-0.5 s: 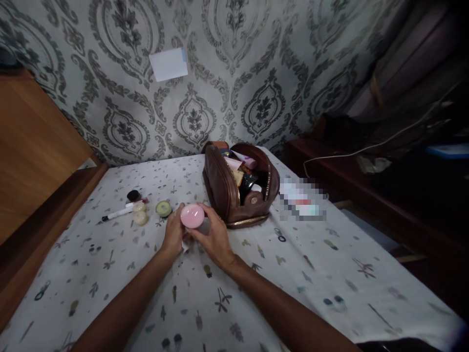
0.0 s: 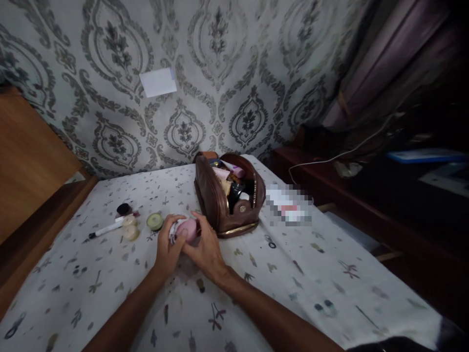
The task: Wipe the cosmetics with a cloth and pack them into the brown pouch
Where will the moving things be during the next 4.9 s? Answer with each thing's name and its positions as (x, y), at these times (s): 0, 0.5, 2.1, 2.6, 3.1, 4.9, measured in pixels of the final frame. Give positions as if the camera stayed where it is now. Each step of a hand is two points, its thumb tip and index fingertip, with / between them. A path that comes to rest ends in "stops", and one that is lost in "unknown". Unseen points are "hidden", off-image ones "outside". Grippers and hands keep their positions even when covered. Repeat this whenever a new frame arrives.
pink round jar: (188, 230) (231, 223) (235, 158) (229, 167) hidden hidden
white wiping cloth: (174, 231) (186, 192) (215, 163) (213, 164) (213, 163) (106, 215)
left hand: (184, 226)/(185, 219) (192, 189)/(196, 183) (224, 164)/(219, 170) (223, 164)/(223, 166) (223, 164)/(221, 168) (110, 201)/(119, 206)
right hand: (180, 238)/(188, 214) (225, 243)/(227, 204) (238, 165)/(233, 152) (234, 176)/(224, 163) (230, 178)/(222, 170) (211, 243)/(204, 250)

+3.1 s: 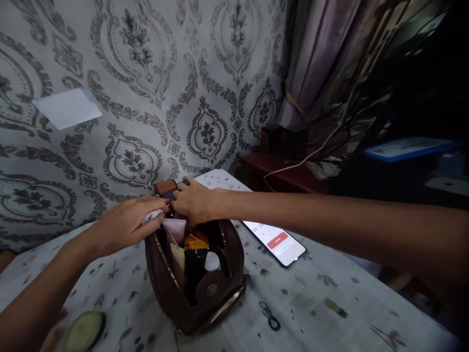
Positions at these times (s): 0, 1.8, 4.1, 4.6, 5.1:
small green jar with dark lid: (85, 330) (85, 330) hidden hidden outside
white wiping cloth: (152, 215) outside hidden hidden outside
left hand: (165, 216)/(169, 214) outside unknown
right hand: (188, 223)/(178, 211) outside outside outside outside

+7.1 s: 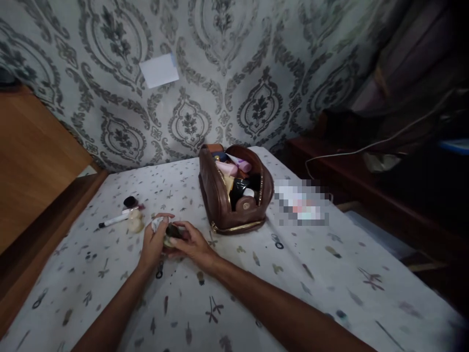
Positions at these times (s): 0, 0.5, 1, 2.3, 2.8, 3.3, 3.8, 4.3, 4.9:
small green jar with dark lid: (172, 235) (167, 236) (179, 230) (175, 235) (173, 240) (170, 240) (176, 227) (181, 222) (172, 227)
white wiping cloth: (157, 225) (152, 225) (166, 232) (160, 230) (158, 227) (164, 229) (165, 228) (171, 232) (160, 231)
left hand: (168, 216)/(173, 217) (159, 217)/(165, 217) (174, 228)/(176, 214) (168, 221)/(173, 217) (169, 220)/(172, 217) (163, 215)/(175, 214) (169, 227)/(171, 207) (176, 235)/(171, 210) (173, 228)/(170, 207)
right hand: (172, 238)/(172, 225) (167, 243)/(173, 230) (179, 232)/(178, 222) (184, 235)/(179, 222) (178, 245)/(181, 231) (168, 245)/(172, 235) (182, 226)/(180, 226) (186, 222)/(182, 222) (175, 237)/(178, 222)

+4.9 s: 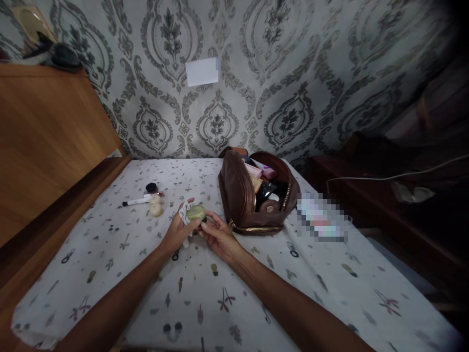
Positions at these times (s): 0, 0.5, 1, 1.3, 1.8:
small green jar with dark lid: (196, 216) (209, 215) (197, 230) (194, 228) (203, 215)
white wiping cloth: (185, 217) (203, 225) (189, 229) (187, 217) (191, 215)
left hand: (200, 217)/(194, 198) (206, 229)/(206, 205) (194, 210)/(201, 211) (191, 207)/(197, 217) (198, 215)/(198, 202)
right hand: (201, 225)/(202, 213) (207, 216)/(205, 211) (203, 224)/(197, 211) (196, 232)/(195, 210) (209, 213)/(202, 215)

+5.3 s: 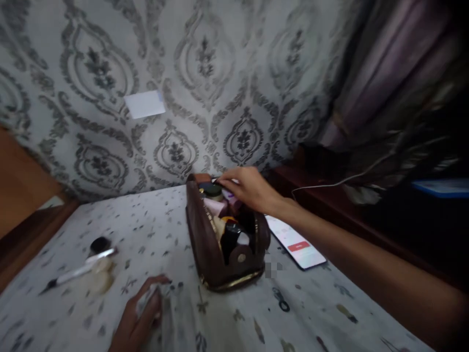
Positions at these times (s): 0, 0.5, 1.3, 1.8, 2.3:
brown jar with glossy black lid: (100, 245) (100, 245) (100, 245) (101, 246) (112, 253)
white wiping cloth: (149, 297) (140, 300) (81, 272) (86, 266) (91, 259)
left hand: (161, 289)/(169, 282) (147, 293)/(158, 290) (84, 272)/(93, 256) (90, 246)/(92, 238) (105, 259)/(111, 245)
right hand: (222, 183)/(219, 189) (150, 336)/outside outside (106, 346)/(104, 350) (135, 320)/(121, 309)

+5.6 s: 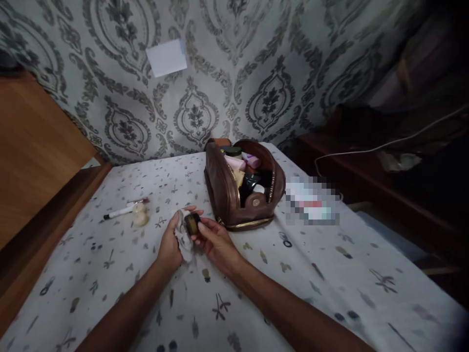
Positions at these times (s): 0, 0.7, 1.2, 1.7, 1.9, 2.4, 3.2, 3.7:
brown jar with glossy black lid: (192, 224) (195, 222) (188, 228) (194, 230) (193, 232) (197, 238) (307, 141) (283, 141)
white wiping cloth: (182, 238) (189, 237) (182, 238) (185, 240) (184, 240) (182, 228) (237, 166) (243, 154)
left hand: (184, 211)/(193, 208) (184, 222)/(199, 206) (181, 212)/(190, 211) (188, 216)/(191, 215) (192, 217)/(194, 217) (193, 221)/(196, 219) (237, 175)/(263, 171) (244, 163)/(262, 161)
right hand: (198, 224)/(197, 220) (197, 223)/(199, 222) (191, 229)/(190, 231) (201, 222)/(192, 227) (198, 230)/(189, 224) (185, 258)/(192, 228) (299, 151)/(304, 134) (277, 149)/(279, 139)

